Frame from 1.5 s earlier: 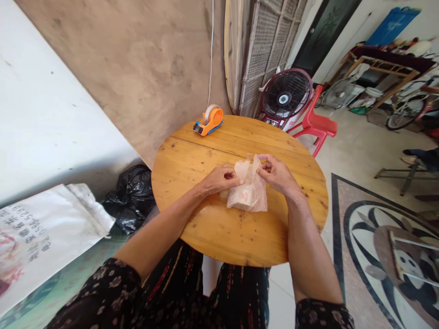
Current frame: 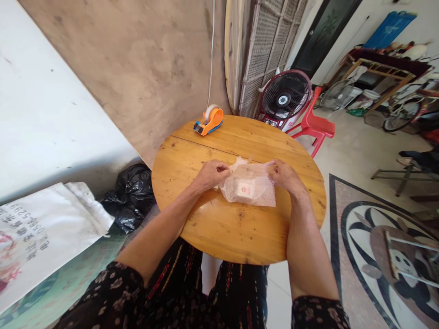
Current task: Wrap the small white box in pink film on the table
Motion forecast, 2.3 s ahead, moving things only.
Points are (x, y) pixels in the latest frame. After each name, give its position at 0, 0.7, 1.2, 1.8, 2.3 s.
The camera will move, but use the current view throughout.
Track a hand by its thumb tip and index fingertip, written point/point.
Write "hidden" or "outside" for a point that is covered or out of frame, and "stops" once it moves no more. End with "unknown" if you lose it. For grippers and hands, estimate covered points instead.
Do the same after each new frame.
left hand: (228, 172)/(229, 173) (224, 170)/(228, 160) (224, 174)/(228, 155) (223, 173)/(230, 153) (228, 171)/(238, 165)

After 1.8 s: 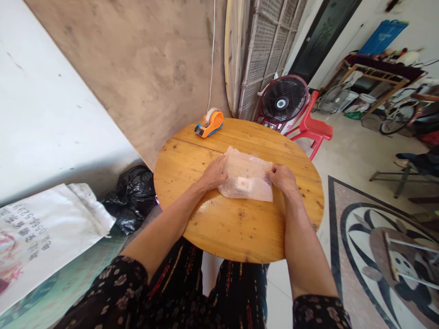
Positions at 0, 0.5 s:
pink bubble wrap film: (247, 176) (246, 186)
left hand: (224, 174)/(230, 155) (229, 172)/(238, 166)

